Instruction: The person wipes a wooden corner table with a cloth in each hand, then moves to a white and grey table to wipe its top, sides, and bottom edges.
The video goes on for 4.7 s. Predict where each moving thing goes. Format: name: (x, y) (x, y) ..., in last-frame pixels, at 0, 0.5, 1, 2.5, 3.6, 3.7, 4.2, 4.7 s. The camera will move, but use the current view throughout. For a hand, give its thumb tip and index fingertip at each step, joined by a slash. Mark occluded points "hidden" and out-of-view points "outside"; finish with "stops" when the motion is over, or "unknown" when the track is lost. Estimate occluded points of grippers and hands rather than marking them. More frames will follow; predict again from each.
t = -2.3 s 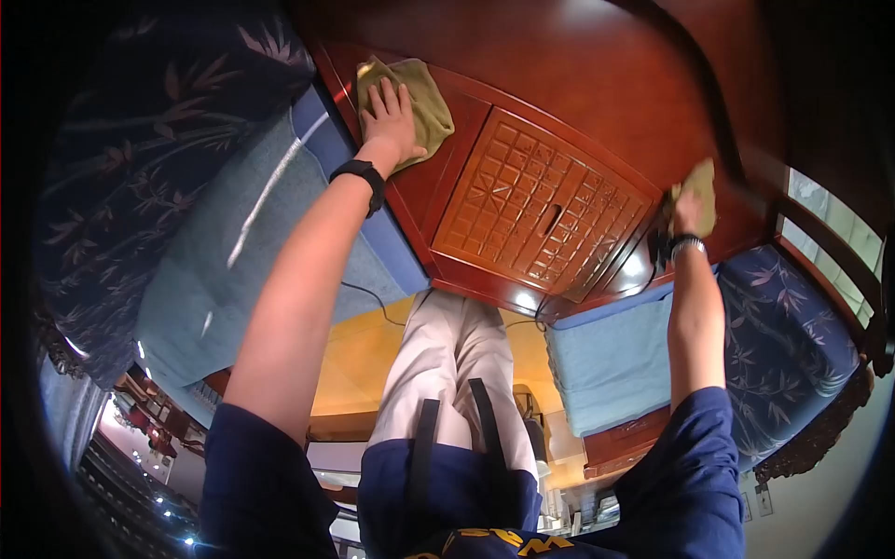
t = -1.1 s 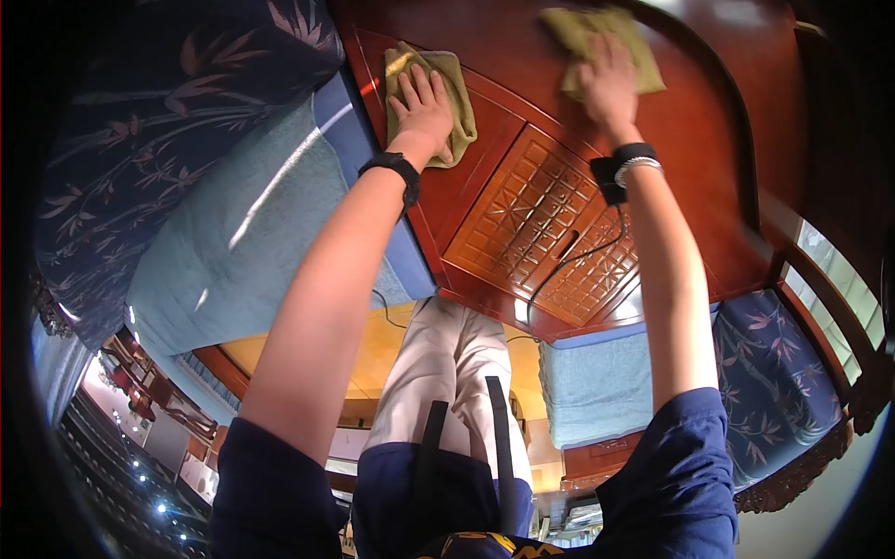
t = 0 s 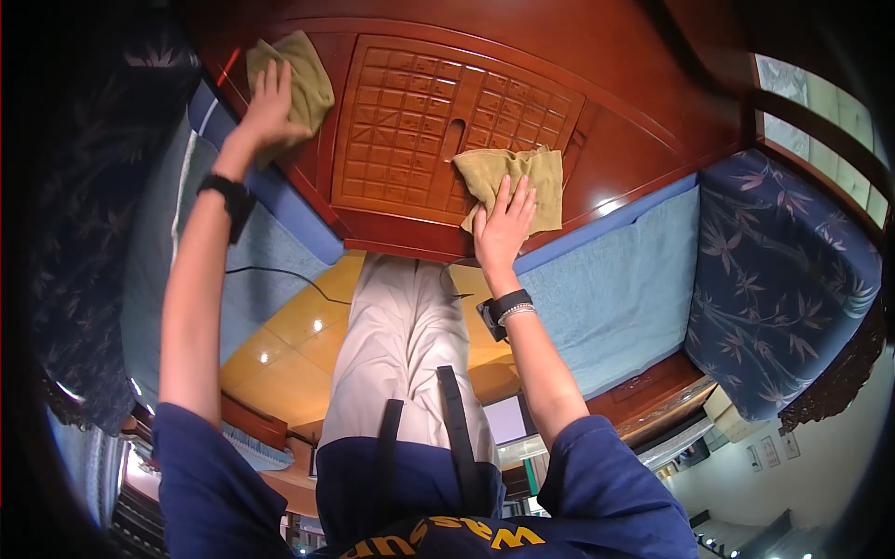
olive green cleaning cloth: (291, 89) (361, 157) (360, 156) (232, 54) stops
olive green cleaning cloth: (512, 187) (657, 151) (514, 202) (475, 103) outside outside outside outside
left hand: (303, 129)/(286, 59) (362, 221)/(364, 140) (362, 219)/(363, 141) (237, 62)/(215, 48) (241, 66)/(219, 52) stops
right hand: (483, 207)/(514, 175) (643, 139)/(667, 134) (483, 224)/(509, 191) (460, 138)/(469, 92) outside outside unknown

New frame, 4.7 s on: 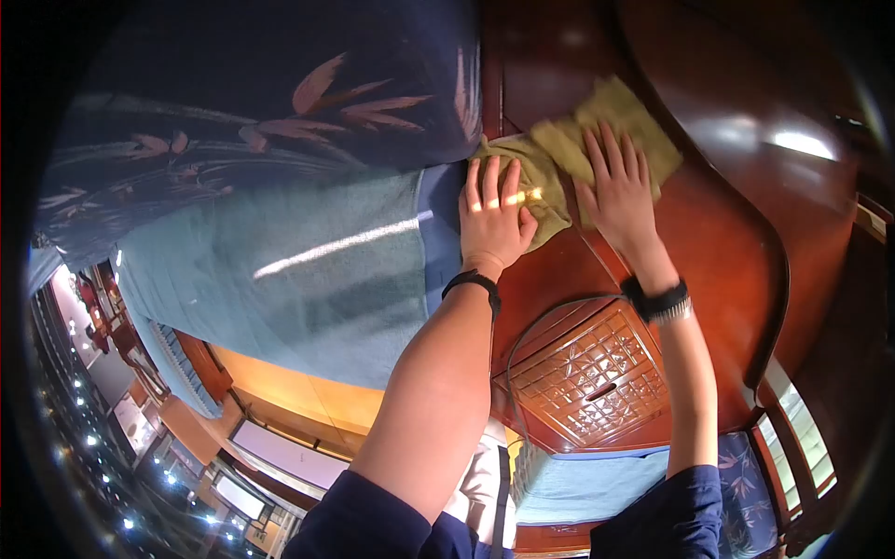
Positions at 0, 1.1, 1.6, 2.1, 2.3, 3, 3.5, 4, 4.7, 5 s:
olive green cleaning cloth: (524, 191) (525, 191) (526, 191) (523, 190) (526, 190) (527, 191) (528, 189) (527, 197) (523, 227) (513, 325)
olive green cleaning cloth: (613, 143) (667, 151) (756, 332) (770, 264) (765, 255) (751, 241) (708, 395) (695, 388) (672, 376) (673, 376)
left hand: (520, 210)/(515, 163) (521, 205)/(517, 165) (521, 203)/(518, 166) (520, 204)/(518, 164) (520, 205)/(518, 163) (522, 201)/(525, 166) (521, 202)/(523, 165) (524, 201)/(528, 167) (522, 230)/(518, 201) (510, 338)/(509, 313)
right hand: (581, 179)/(591, 131) (646, 161)/(669, 128) (754, 314)/(760, 328) (765, 233)/(775, 255) (757, 218)/(769, 239) (732, 235)/(756, 222) (713, 378)/(713, 395) unknown

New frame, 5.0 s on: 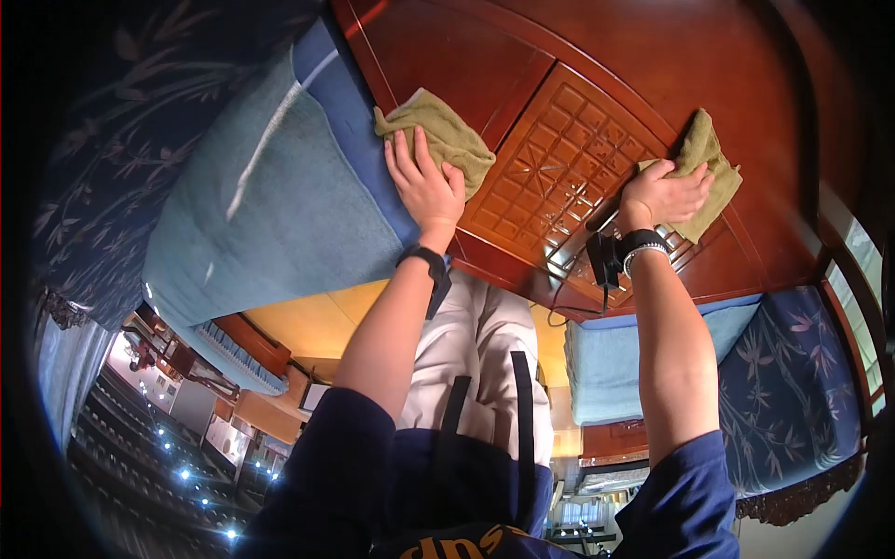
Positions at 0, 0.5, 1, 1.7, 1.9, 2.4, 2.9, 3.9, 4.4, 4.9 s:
olive green cleaning cloth: (435, 143) (434, 141) (434, 142) (434, 144) (434, 143) (435, 143) (436, 144) outside (565, 132) (560, 134)

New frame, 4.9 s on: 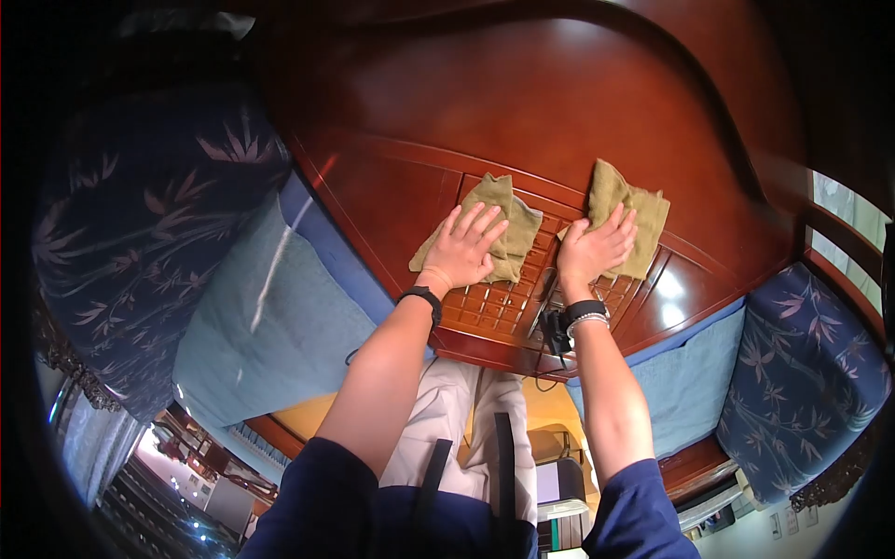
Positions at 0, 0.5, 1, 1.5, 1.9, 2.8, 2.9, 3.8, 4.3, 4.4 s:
olive green cleaning cloth: (484, 231) (487, 230) (491, 268) (502, 312) (579, 177) (600, 185) (616, 146) (509, 306) (454, 314) (446, 341)
olive green cleaning cloth: (622, 221) (597, 194) (596, 280) (594, 286) (587, 324) (694, 283) (740, 273) (606, 350) (601, 347) (551, 369)
left hand: (486, 252)/(506, 222) (484, 251)/(504, 220) (490, 286)/(500, 252) (490, 311)/(504, 288) (587, 203)/(607, 160) (596, 194)/(622, 172) (613, 157)/(635, 134) (498, 318)/(522, 305) (460, 327)/(459, 302) (451, 360)/(449, 338)
right hand: (585, 220)/(624, 206) (557, 220)/(576, 183) (573, 312)/(577, 278) (560, 314)/(573, 285) (585, 352)/(577, 329) (678, 303)/(687, 278) (725, 269)/(742, 256) (600, 367)/(596, 350) (578, 357)/(604, 348) (532, 381)/(552, 369)

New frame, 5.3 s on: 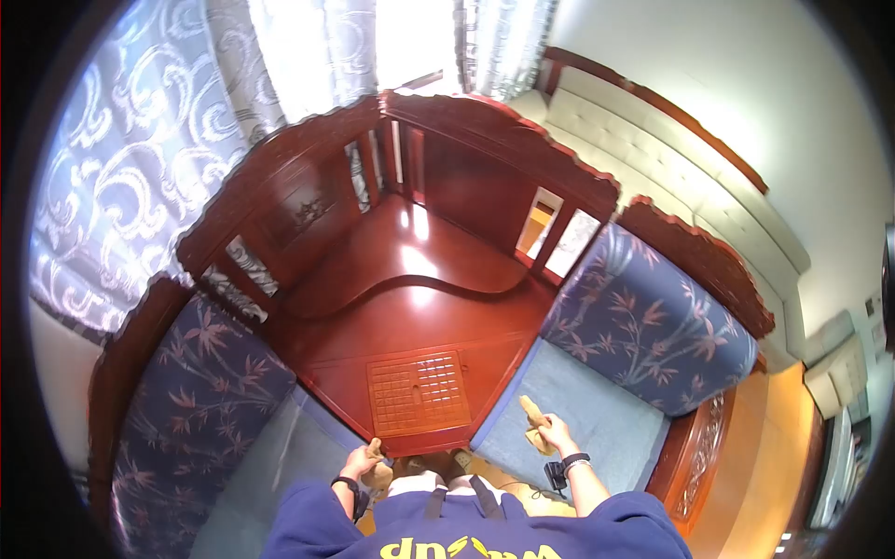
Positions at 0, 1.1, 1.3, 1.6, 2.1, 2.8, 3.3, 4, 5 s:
olive green cleaning cloth: (376, 465) (397, 455) (409, 486) (423, 524) (455, 531) outside outside outside outside
olive green cleaning cloth: (537, 426) outside outside outside outside outside outside outside outside
left hand: (385, 460)/(371, 456) (411, 457)/(403, 442) (419, 491)/(411, 473) (425, 532)/(421, 518) (471, 527)/(467, 518) outside outside outside outside
right hand: (537, 429)/(541, 418) outside outside outside outside outside outside outside outside

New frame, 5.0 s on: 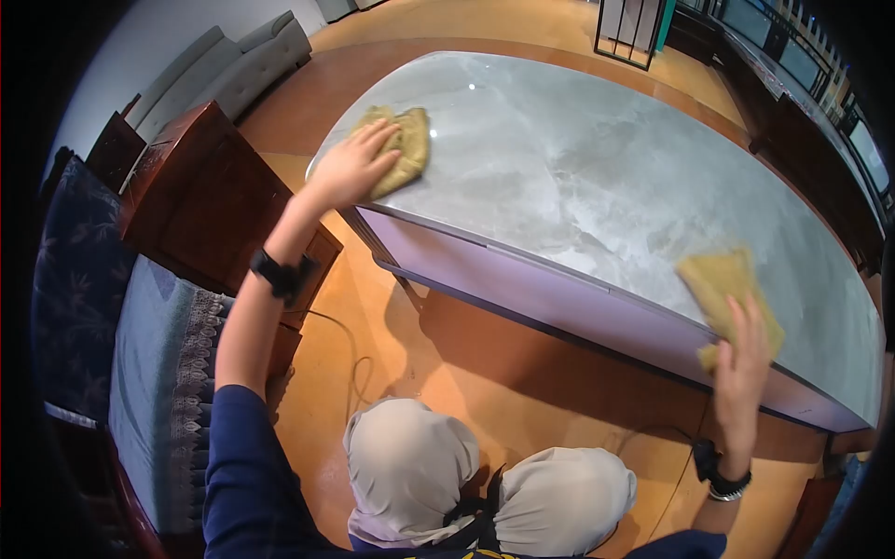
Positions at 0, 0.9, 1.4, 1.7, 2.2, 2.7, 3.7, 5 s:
olive green cleaning cloth: (393, 148) (365, 129) (358, 135) (337, 180) (553, 296) (400, 239) (407, 283) (448, 333)
olive green cleaning cloth: (730, 302) (697, 176) (550, 269) (629, 349) (617, 354) (635, 365) (658, 381) (592, 405)
left hand: (393, 153)/(393, 126) (361, 129)/(356, 112) (337, 122)/(336, 111) (324, 214)/(320, 189) (541, 334)/(563, 321) (416, 257)/(407, 243) (406, 293)/(412, 285) (434, 315)/(441, 308)
right hand: (727, 346)/(734, 300) (674, 173)/(667, 152) (568, 328)/(543, 297) (629, 372)/(627, 351) (605, 373)/(608, 354) (630, 382)/(638, 362) (658, 401)/(653, 390) outside/(580, 444)

